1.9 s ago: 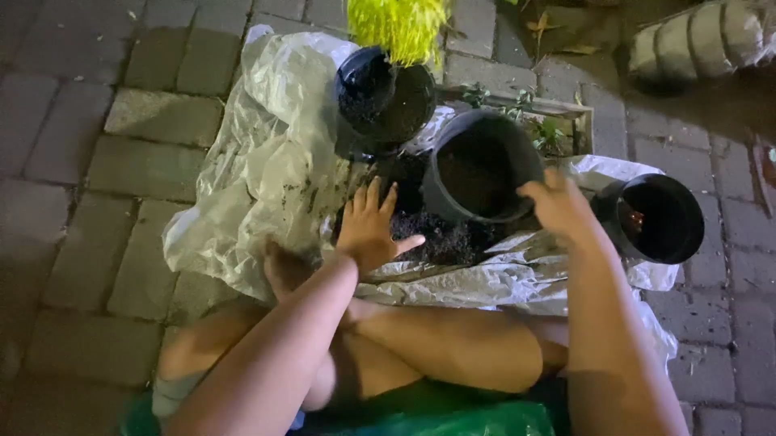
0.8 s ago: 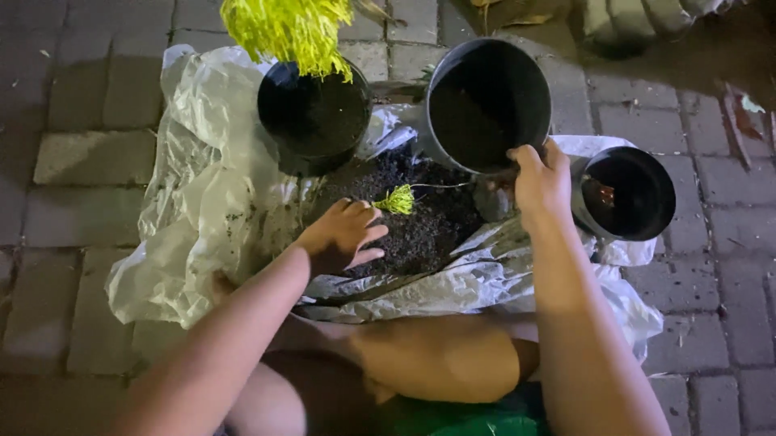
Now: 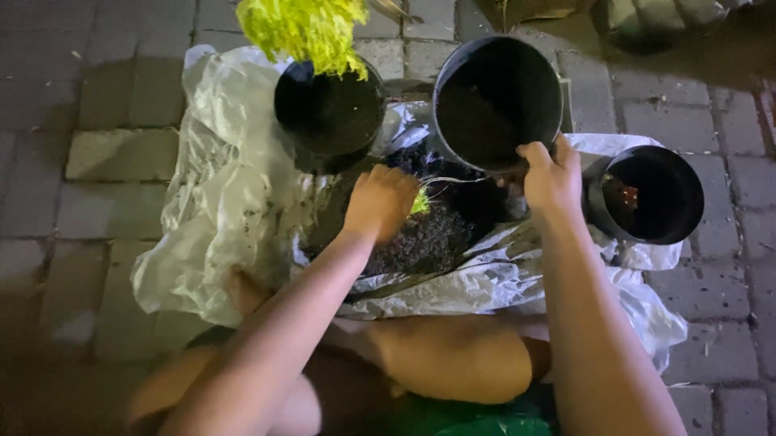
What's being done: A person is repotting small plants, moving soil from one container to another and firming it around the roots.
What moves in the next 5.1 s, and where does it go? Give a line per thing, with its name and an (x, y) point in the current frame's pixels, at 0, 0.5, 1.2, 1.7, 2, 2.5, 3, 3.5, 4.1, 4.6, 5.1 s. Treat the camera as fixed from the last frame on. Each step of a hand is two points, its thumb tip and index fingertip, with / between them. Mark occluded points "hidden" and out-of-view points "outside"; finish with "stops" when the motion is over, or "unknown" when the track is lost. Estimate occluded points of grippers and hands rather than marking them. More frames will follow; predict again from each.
large black plastic pot: (497, 105) (545, 84) (518, 109) (469, 130) (468, 122) (471, 145) (473, 123) (452, 119) stops
small yellow-green seedling with thin stem: (418, 201) (375, 192) (297, 175) (240, 138) (212, 120) stops
left hand: (416, 193)/(412, 187) (427, 200)/(420, 196) (282, 171)/(281, 170) (232, 116)/(236, 104) (312, 187)/(303, 188) (361, 237)/(346, 232) (409, 238)/(395, 193) (382, 241)/(375, 212) (349, 231)/(339, 202) (338, 257)/(349, 238) (341, 251)/(360, 209)
right hand: (514, 148)/(517, 145) (560, 142)/(559, 125) (545, 150)/(549, 141) (522, 163)/(514, 159) (516, 156)/(518, 162) (512, 171)/(519, 175) (506, 157)/(510, 156) (505, 165)/(478, 177) (411, 255)/(430, 221) (413, 230)/(422, 216) (367, 255)/(380, 233)

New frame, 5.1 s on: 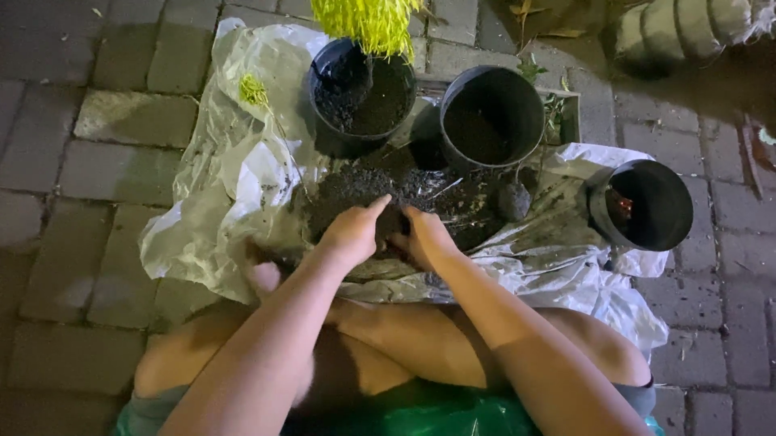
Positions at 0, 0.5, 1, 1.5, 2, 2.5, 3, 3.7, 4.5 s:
left hand: (365, 235)/(385, 196) (366, 198)/(382, 174) (381, 223)/(390, 192) (387, 221)/(388, 190) (378, 226)/(380, 195) (354, 206)/(359, 184) (360, 213)/(366, 187) (372, 225)/(374, 192) (388, 241)/(391, 212)
right hand: (386, 242)/(399, 223) (432, 205)/(430, 196) (407, 230)/(397, 200) (471, 188)/(483, 173) (414, 209)/(408, 201) (381, 198)/(393, 173) (435, 230)/(449, 191) (379, 237)/(380, 216) (479, 184)/(496, 176)

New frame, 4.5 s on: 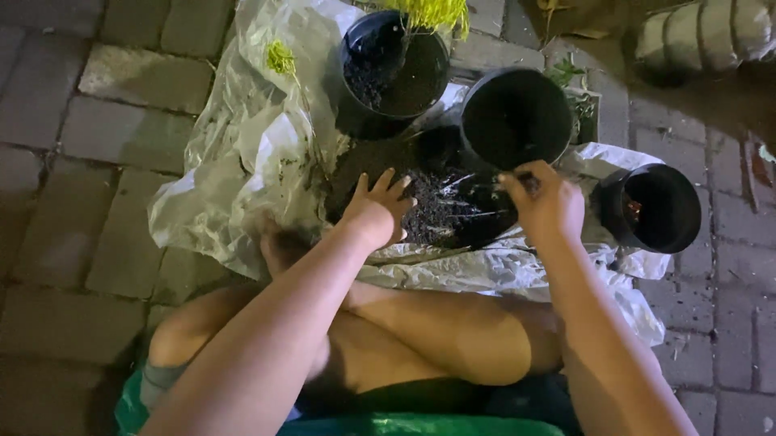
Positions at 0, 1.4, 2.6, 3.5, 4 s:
large black plastic pot: (517, 121) (502, 156) stops
left hand: (401, 233)/(405, 204) (382, 196)/(391, 171) (385, 191)/(388, 180) (382, 179)/(391, 178) (384, 216)/(376, 182)
right hand: (502, 182)/(518, 176) (408, 210)/(407, 178) (418, 204)/(411, 180) (421, 186)/(417, 163) (409, 219)/(416, 174)

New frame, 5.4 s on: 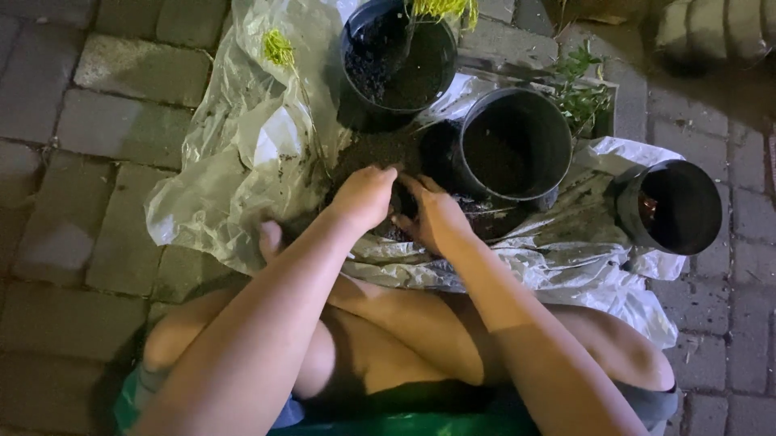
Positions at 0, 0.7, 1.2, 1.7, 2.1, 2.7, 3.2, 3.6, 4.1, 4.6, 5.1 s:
left hand: (380, 194)/(387, 184) (455, 147)/(445, 128) (559, 89)/(572, 64) (532, 130)/(547, 103) (517, 131)/(512, 117) (365, 227)/(365, 186) (382, 216)/(376, 186) (451, 166)/(463, 128) (525, 125)/(547, 102) (510, 120)/(526, 105) (371, 215)/(375, 163)
right hand: (402, 223)/(400, 178) (454, 169)/(446, 143) (570, 123)/(573, 89) (568, 138)/(567, 106) (563, 130)/(568, 111) (418, 238)/(410, 202) (398, 228)/(392, 192) (472, 180)/(471, 135) (555, 150)/(554, 124) (559, 146)/(562, 113) (399, 227)/(403, 171)

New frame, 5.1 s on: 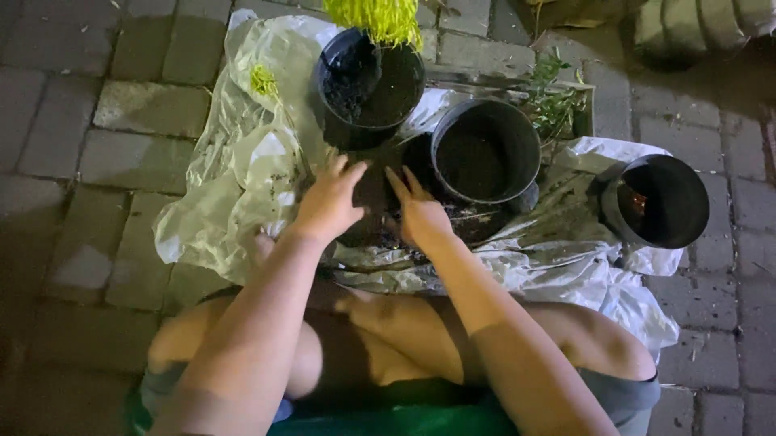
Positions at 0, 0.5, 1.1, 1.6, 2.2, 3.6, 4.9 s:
large black plastic pot: (485, 154) (485, 154) (485, 154) (485, 154) (489, 150) (477, 181) (477, 181)
left hand: (361, 211)/(363, 165) (373, 207)/(379, 183) (391, 172)/(401, 144) (501, 133)/(507, 105) (450, 147)/(454, 117) (362, 219)/(367, 184) (436, 155)/(441, 127)
right hand: (390, 223)/(390, 172) (395, 215)/(393, 192) (423, 179)/(414, 162) (511, 140)/(511, 107) (519, 147)/(544, 135) (417, 234)/(404, 204) (463, 141)/(464, 132)

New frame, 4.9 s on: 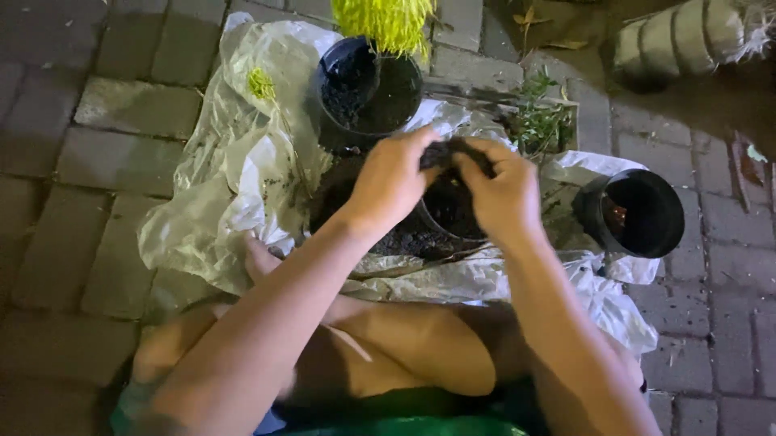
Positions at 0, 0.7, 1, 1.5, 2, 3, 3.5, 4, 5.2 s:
left hand: (434, 172)/(439, 144) (468, 167)/(476, 141) (385, 211)/(387, 178) (340, 235)/(353, 192) (356, 231)/(358, 216) (385, 203)/(394, 183) (467, 177)/(478, 159) (453, 168)/(461, 149) (361, 212)/(360, 185)
right hand: (460, 158)/(461, 148) (485, 182)/(489, 164) (474, 183)/(469, 162) (378, 238)/(371, 199) (377, 250)/(366, 218) (411, 209)/(406, 193) (506, 191)/(497, 176) (488, 193)/(489, 174) (386, 219)/(378, 196)

